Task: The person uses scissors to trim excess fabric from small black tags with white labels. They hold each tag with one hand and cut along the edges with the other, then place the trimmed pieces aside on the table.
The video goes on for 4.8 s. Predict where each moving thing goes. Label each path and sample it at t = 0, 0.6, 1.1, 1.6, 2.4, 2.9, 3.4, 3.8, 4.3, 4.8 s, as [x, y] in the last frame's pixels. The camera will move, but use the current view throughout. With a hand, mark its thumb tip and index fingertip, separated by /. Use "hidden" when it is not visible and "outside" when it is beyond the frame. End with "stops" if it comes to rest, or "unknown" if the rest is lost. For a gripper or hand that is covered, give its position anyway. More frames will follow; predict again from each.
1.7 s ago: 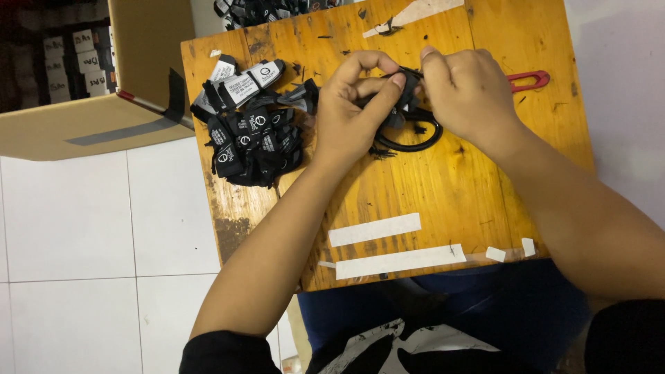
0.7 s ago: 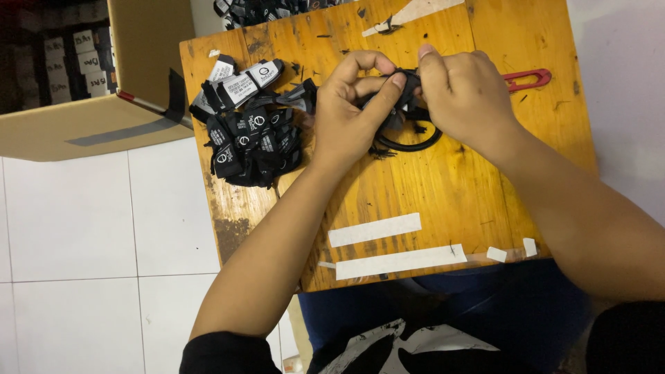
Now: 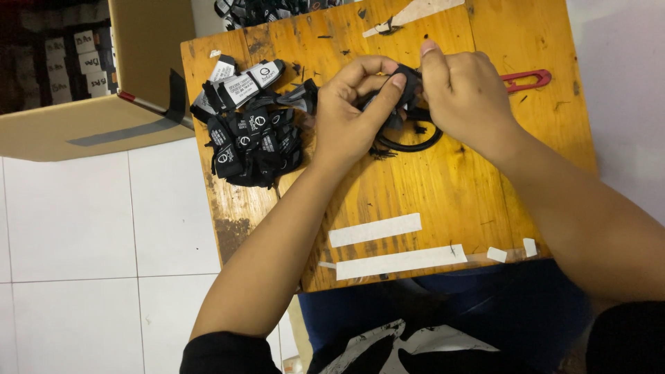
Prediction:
black fabric tags with white label: [404, 86] [403, 86] [400, 84] [390, 75] [394, 73] [388, 72] [396, 88] [391, 87] [400, 93] [396, 90]
small black thread snips: [420, 73] [420, 73] [432, 62] [458, 49] [456, 58] [460, 62] [458, 72] [465, 62] [474, 47] [489, 37]
left hand: [402, 81]/[401, 72] [399, 81]/[399, 81] [395, 77]/[395, 78] [394, 75]/[381, 54] [399, 79]/[385, 42] [391, 73]/[377, 43] [404, 83]/[403, 65] [404, 86]/[404, 78] [416, 91]/[415, 80] [408, 84]/[413, 75]
right hand: [427, 46]/[450, 104] [427, 45]/[451, 106] [448, 25]/[433, 97] [417, 52]/[419, 54] [410, 55]/[415, 63] [408, 63]/[416, 78] [406, 74]/[409, 66] [409, 69]/[413, 64] [420, 51]/[418, 55] [442, 25]/[432, 37]

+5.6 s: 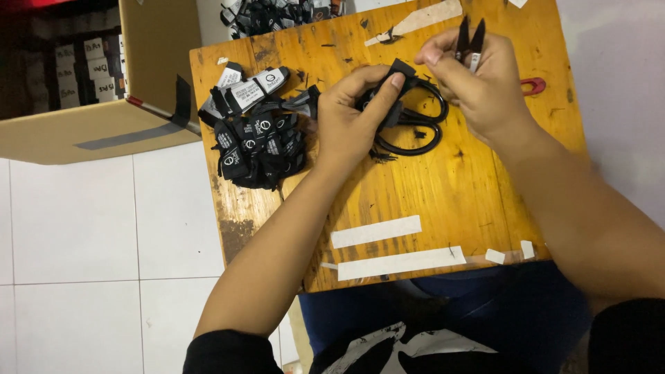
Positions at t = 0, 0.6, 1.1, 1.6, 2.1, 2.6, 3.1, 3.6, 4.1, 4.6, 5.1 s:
black fabric tags with white label: [391, 88] [398, 98] [396, 90] [399, 90] [400, 91] [401, 91] [397, 89] [388, 86] [388, 79] [388, 74] [386, 69]
small black thread snips: [469, 54] [465, 62] [445, 67] [427, 81] [426, 80] [426, 80] [431, 71] [460, 59] [442, 96] [452, 79] [454, 69]
left hand: [398, 82]/[399, 74] [411, 92]/[414, 80] [403, 85]/[405, 73] [404, 88]/[408, 79] [406, 88]/[409, 79] [407, 88]/[410, 79] [402, 85]/[406, 76] [399, 82]/[390, 46] [381, 70]/[392, 56] [377, 68]/[387, 48] [384, 79]/[383, 41]
right hand: [426, 52]/[420, 58] [414, 65]/[414, 68] [470, 19]/[425, 87] [431, 46]/[429, 114] [428, 48]/[431, 116] [429, 46]/[430, 117] [440, 36]/[432, 109] [409, 67]/[427, 62] [384, 114]/[394, 89] [401, 83]/[401, 70] [402, 78]/[408, 70]

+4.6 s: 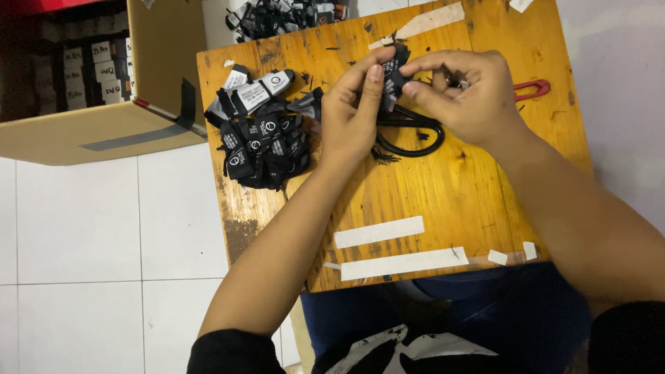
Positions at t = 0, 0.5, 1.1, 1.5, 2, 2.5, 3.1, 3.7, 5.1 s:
black fabric tags with white label: [392, 76] [390, 72] [399, 86] [399, 88] [398, 89] [394, 89] [394, 83] [400, 85] [397, 95]
small black thread snips: [455, 81] [457, 72] [458, 76] [457, 72] [460, 68] [463, 67] [455, 91] [453, 81] [464, 66]
left hand: [381, 70]/[391, 51] [388, 81]/[387, 44] [401, 87]/[403, 72] [403, 90]/[404, 81] [405, 89]/[404, 79] [405, 87]/[405, 74] [387, 74]/[398, 59] [390, 79]/[404, 64] [409, 90]/[409, 86]
right hand: [405, 85]/[405, 72] [405, 80]/[412, 73] [406, 85]/[413, 77] [419, 69]/[415, 80] [423, 68]/[419, 75] [414, 73]/[419, 75] [396, 99]/[405, 85] [408, 72]/[411, 81] [414, 71]/[417, 75]

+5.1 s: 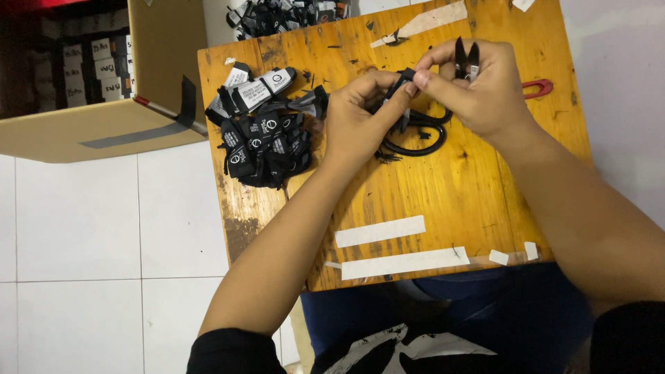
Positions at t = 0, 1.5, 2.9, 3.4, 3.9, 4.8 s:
black fabric tags with white label: [399, 93] [403, 91] [399, 88] [400, 82] [403, 80] [396, 79]
small black thread snips: [468, 65] [432, 79] [435, 71] [465, 59] [478, 49] [449, 94]
left hand: [411, 89]/[412, 85] [409, 86]/[412, 81] [403, 84]/[404, 76] [404, 82]/[396, 62] [406, 84]/[402, 79] [393, 73]/[394, 53]
right hand: [417, 70]/[419, 73] [436, 46]/[433, 106] [444, 37]/[436, 105] [422, 61]/[441, 61] [430, 49]/[432, 54] [398, 100]/[405, 98]

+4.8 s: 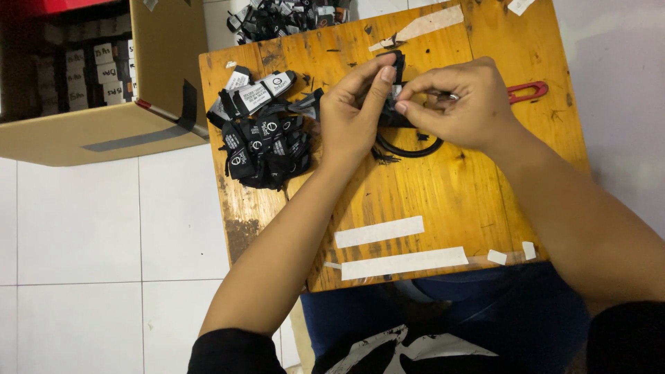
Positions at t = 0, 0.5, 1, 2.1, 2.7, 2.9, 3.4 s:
black fabric tags with white label: [394, 82] [393, 83] [402, 99] [395, 90] stops
small black thread snips: [446, 97] [442, 99] [456, 80] [432, 76] [428, 82] stops
left hand: [390, 76]/[391, 57] [390, 76]/[393, 59] [414, 100]/[416, 93] [404, 89]/[403, 79] stops
right hand: [396, 102]/[403, 100] [399, 99]/[402, 98] [422, 74]/[427, 78] [442, 44]/[435, 108] [434, 54]/[437, 113] stops

